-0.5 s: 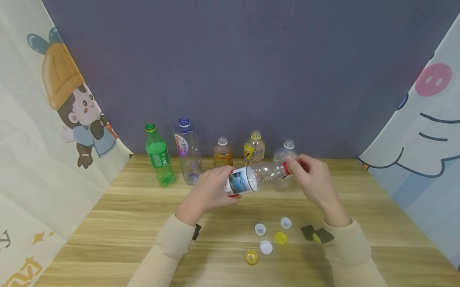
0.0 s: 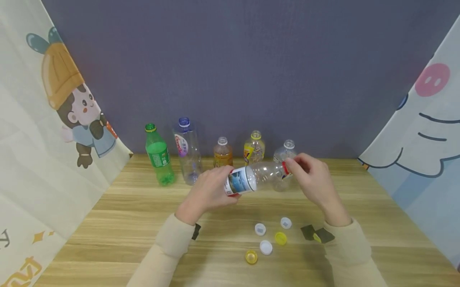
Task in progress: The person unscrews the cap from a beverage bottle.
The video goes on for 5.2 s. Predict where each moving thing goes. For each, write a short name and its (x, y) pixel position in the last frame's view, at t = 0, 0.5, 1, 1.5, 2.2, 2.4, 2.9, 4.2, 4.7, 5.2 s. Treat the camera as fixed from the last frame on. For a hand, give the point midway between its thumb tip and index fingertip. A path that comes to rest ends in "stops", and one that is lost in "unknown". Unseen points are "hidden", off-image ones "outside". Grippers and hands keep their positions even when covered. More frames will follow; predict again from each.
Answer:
clear water bottle with red, white and blue label: (252, 177) (250, 177) (250, 176) (249, 175) (244, 171) (242, 168) (240, 164) (229, 176) (226, 178) (225, 173)
red bottle cap: (288, 167) (288, 164) (288, 164) (295, 158) (290, 171) (281, 181) (274, 194) (269, 209) stops
left hand: (238, 187) (237, 187) (237, 187) (235, 186) (234, 182) (235, 181) (236, 177) (234, 187) (234, 188) (226, 187)
right hand: (291, 165) (288, 163) (288, 160) (295, 155) (289, 173) (280, 183) (274, 198) (271, 215) (271, 217) (272, 201)

